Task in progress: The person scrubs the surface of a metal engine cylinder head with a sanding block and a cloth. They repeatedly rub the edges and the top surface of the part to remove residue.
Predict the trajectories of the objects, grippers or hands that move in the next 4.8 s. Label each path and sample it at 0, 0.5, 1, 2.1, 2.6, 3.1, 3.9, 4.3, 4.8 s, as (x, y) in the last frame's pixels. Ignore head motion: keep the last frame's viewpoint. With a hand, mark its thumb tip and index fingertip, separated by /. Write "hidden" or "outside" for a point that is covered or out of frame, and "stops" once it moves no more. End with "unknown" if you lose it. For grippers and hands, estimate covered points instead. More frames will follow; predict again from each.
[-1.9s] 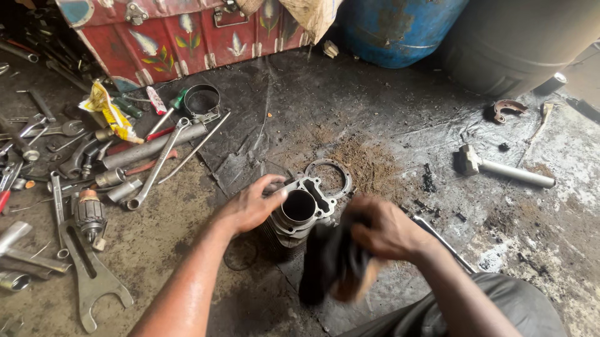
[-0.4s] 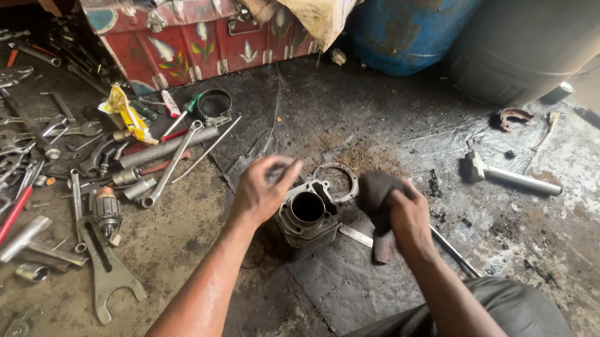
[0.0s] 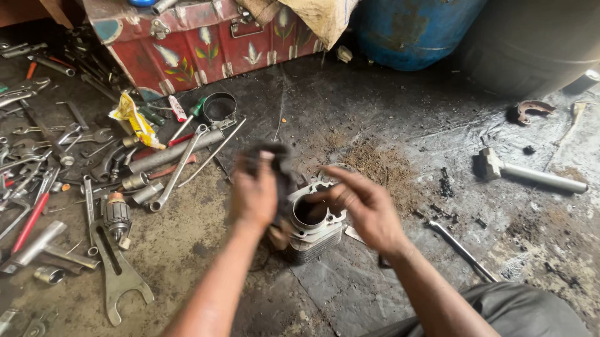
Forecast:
finned metal engine cylinder: (312, 220) (307, 211) (301, 214) (312, 219) (311, 195) (320, 188) stops
dark cloth rag: (272, 183) (284, 219) (311, 188) (261, 232) (289, 236) (320, 240) (320, 241) (312, 244) (310, 245)
flat metal scraper blade: (354, 234) (354, 234) hidden hidden (343, 206) (355, 194) (356, 200) hidden hidden
left hand: (262, 156)/(265, 145) (283, 229)/(274, 215) (320, 184)/(318, 164) (293, 246)/(327, 192) (305, 198)/(285, 192) (330, 199)/(293, 172) (327, 203)/(294, 173) (326, 208)/(301, 168) (324, 208)/(304, 168)
right hand: (336, 192)/(328, 164) (303, 234)/(333, 182) (295, 232)/(325, 195) (349, 227)/(360, 235) (338, 213)/(336, 204) (353, 202)/(349, 194) (349, 205)/(345, 208) stops

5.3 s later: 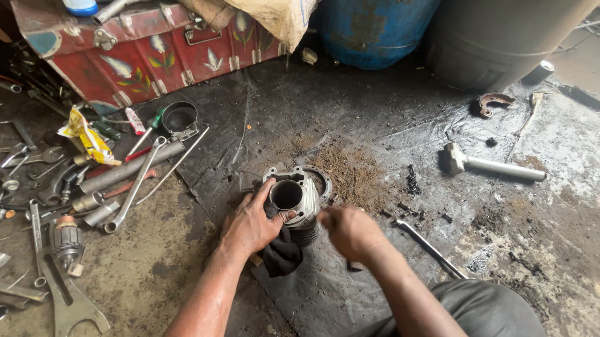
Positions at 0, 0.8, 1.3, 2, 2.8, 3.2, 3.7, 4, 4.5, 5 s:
dark cloth rag: (280, 253) (278, 253) (278, 254) (271, 249) stops
flat metal scraper blade: hidden hidden hidden hidden hidden hidden hidden hidden (323, 202) (315, 214)
left hand: (293, 217)/(271, 177) (288, 215)/(298, 184) (285, 220)/(287, 172) (300, 218)/(281, 174) stops
right hand: (320, 213)/(326, 223) (316, 207)/(316, 209) (316, 206)/(322, 203) (316, 205)/(316, 208) (318, 203)/(319, 208) (317, 205)/(323, 208) (313, 208)/(318, 216) (315, 210)/(319, 216) (328, 203)/(321, 198) (315, 216)/(313, 214)

